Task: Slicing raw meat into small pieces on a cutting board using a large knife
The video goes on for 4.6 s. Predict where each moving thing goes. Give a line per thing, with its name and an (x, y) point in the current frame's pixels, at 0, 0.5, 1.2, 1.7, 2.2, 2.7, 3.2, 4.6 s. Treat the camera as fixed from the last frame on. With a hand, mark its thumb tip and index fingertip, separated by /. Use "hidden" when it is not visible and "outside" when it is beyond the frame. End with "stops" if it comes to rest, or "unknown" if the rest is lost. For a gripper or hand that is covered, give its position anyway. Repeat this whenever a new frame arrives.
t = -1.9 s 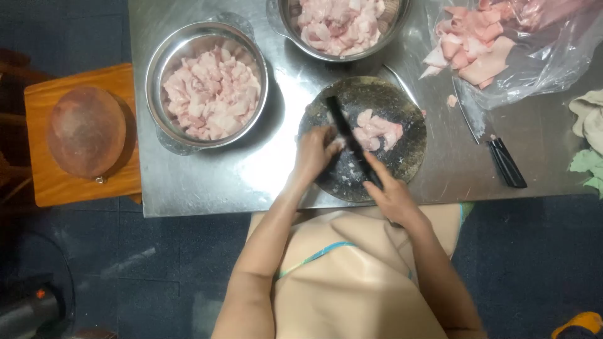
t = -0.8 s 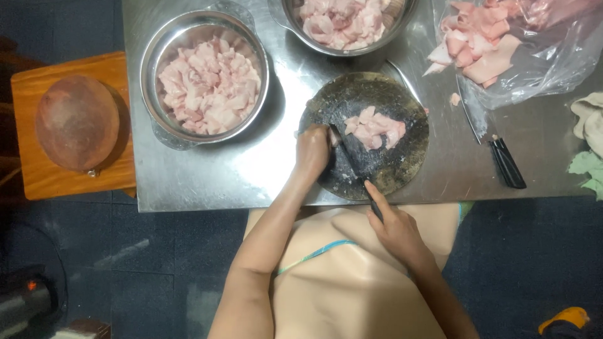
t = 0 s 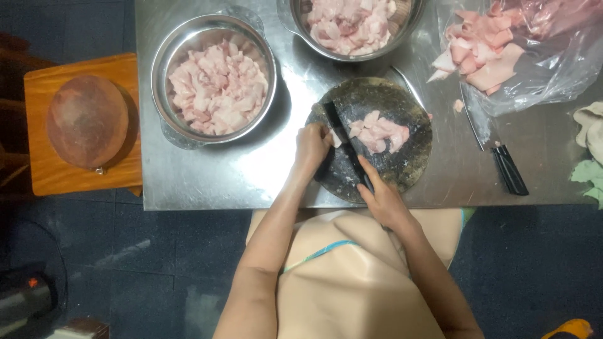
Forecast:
large black cleaver: (350, 152) (347, 156) (415, 150) (409, 158) (385, 173) (364, 153) (367, 161) (403, 163)
left hand: (330, 136)/(328, 134) (330, 137)/(328, 137) (369, 118)/(373, 108) (364, 146)/(368, 137) (357, 151)/(353, 150) (349, 146)/(350, 148) (340, 141)/(337, 140) (360, 132)/(361, 128)
right hand: (361, 185)/(358, 154) (359, 195)/(356, 161) (413, 191)/(427, 159) (407, 204)/(420, 172) (397, 222)/(398, 192) (375, 188)/(372, 155) (383, 203)/(379, 171) (406, 202)/(414, 168)

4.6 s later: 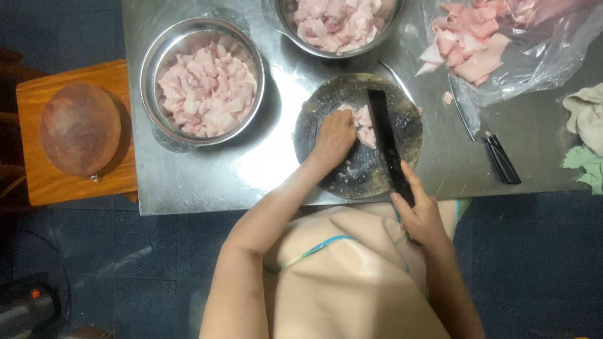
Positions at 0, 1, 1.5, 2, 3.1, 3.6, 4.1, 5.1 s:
large black cleaver: (391, 158) (344, 171) (328, 146) (349, 159) (338, 153) (424, 165) (375, 165) (348, 165)
handful of raw meat pieces: (362, 125) (354, 121) (354, 121) (354, 121) (354, 121) (350, 124) (342, 132) (345, 130)
left hand: (350, 130)/(350, 126) (313, 141)/(306, 124) (314, 137)/(315, 135) (315, 141)/(312, 128) (317, 141)/(316, 138) (384, 119)/(382, 119) (322, 152)/(315, 152) (313, 158)/(312, 158)
right hand: (395, 196)/(402, 163) (362, 215)/(355, 186) (339, 184)/(336, 151) (362, 189)/(356, 156) (349, 184)/(345, 150) (427, 197)/(442, 164) (385, 207)/(388, 174) (362, 196)/(359, 167)

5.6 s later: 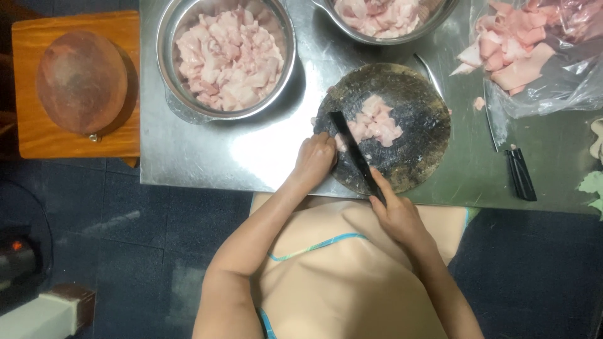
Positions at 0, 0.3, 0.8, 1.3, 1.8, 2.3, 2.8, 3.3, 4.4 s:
large black cleaver: (358, 160) (366, 159) (367, 160) (366, 160) (390, 161) (372, 159) (366, 146) (400, 152) (423, 161)
left hand: (329, 151)/(329, 149) (323, 155)/(322, 152) (318, 101)/(319, 88) (323, 136)/(327, 90) (356, 147)/(342, 137) (348, 136)/(350, 139) (342, 133)/(344, 134) (349, 131)/(352, 122) (362, 128)/(366, 99)
right hand: (373, 199)/(371, 168) (378, 193)/(378, 161) (377, 193)/(378, 162) (376, 193)/(378, 163) (397, 203)/(402, 171) (384, 204)/(384, 169) (376, 183)/(377, 151) (406, 194)/(412, 158) (420, 195)/(431, 163)

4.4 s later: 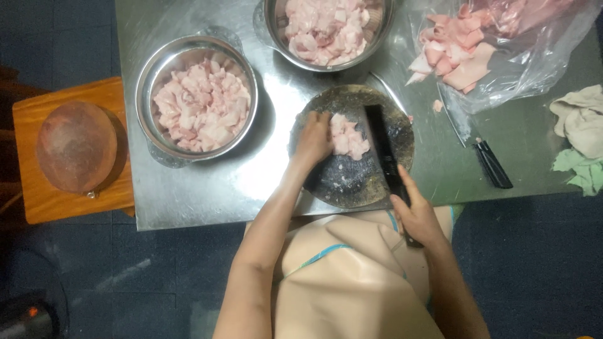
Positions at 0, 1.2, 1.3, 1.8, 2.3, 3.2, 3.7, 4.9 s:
large black cleaver: (389, 168) (398, 108) (403, 118) (374, 153) (368, 152) (376, 155) (411, 167) (376, 171)
handful of raw meat pieces: (347, 137) (331, 2) (340, 8) (328, 17) hidden hidden hidden hidden
handful of raw meat chunks: hidden hidden hidden hidden hidden (181, 104) (207, 59) (339, 131)
left hand: (331, 146)/(329, 121) (346, 20)/outside (344, 36)/outside (315, 34)/(317, 18) (203, 99)/(182, 90) (198, 99)/(188, 91) (217, 71)/(195, 58) (321, 146)/(315, 143)
right hand: (393, 200)/(397, 168) (395, 162)/(412, 124) (398, 165)/(416, 129) (375, 186)/(384, 156) (368, 188)/(375, 159) (374, 188)/(384, 157) (405, 199)/(424, 170) (384, 213)/(387, 180)

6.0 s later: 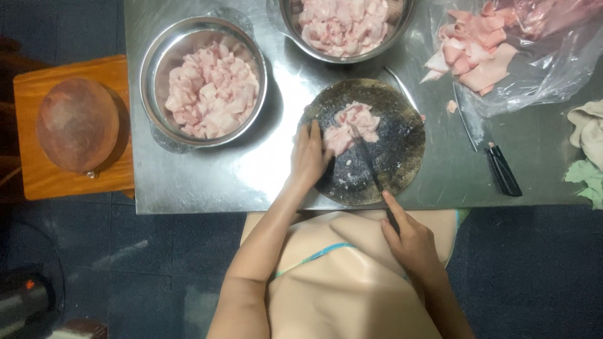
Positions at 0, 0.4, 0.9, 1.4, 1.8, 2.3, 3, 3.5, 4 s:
large black cleaver: (375, 176) (367, 169) (365, 171) (364, 170) (365, 170) (365, 171) (362, 168) (353, 147) (357, 163)
left hand: (330, 152)/(314, 121) (345, 152)/(335, 133) (335, 130)/(334, 129) (335, 125)/(332, 124) (326, 134)/(323, 134) (313, 125)/(311, 126) (346, 146)/(338, 133) (338, 142)/(337, 138) (336, 140)/(335, 136)
right hand: (384, 223)/(384, 194) (378, 222)/(377, 192) (377, 218)/(377, 189) (376, 218)/(377, 189) (377, 220)/(377, 191) (376, 220)/(378, 191) (376, 218)/(375, 191) (360, 189)/(359, 154) (369, 209)/(367, 174)

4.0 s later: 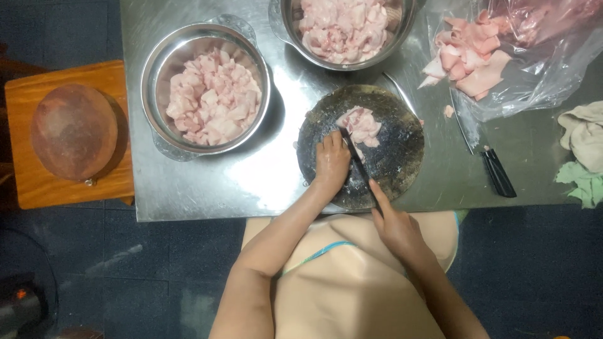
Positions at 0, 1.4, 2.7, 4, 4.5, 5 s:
large black cleaver: (361, 169) (355, 171) (351, 162) (377, 173) (392, 193) (381, 193)
handful of raw meat chunks: (360, 126) (360, 126) (360, 126) (360, 126) (369, 135) (368, 131)
left hand: (338, 145)/(337, 142) (336, 153)/(330, 141) (336, 146)/(338, 147) (350, 156)/(346, 143) (369, 121)/(376, 104) (346, 138)/(349, 127)
right hand: (374, 214)/(371, 180) (365, 224)/(367, 192) (357, 201)/(357, 169) (381, 206)/(386, 173) (386, 232)/(399, 200) (383, 227)/(390, 199)

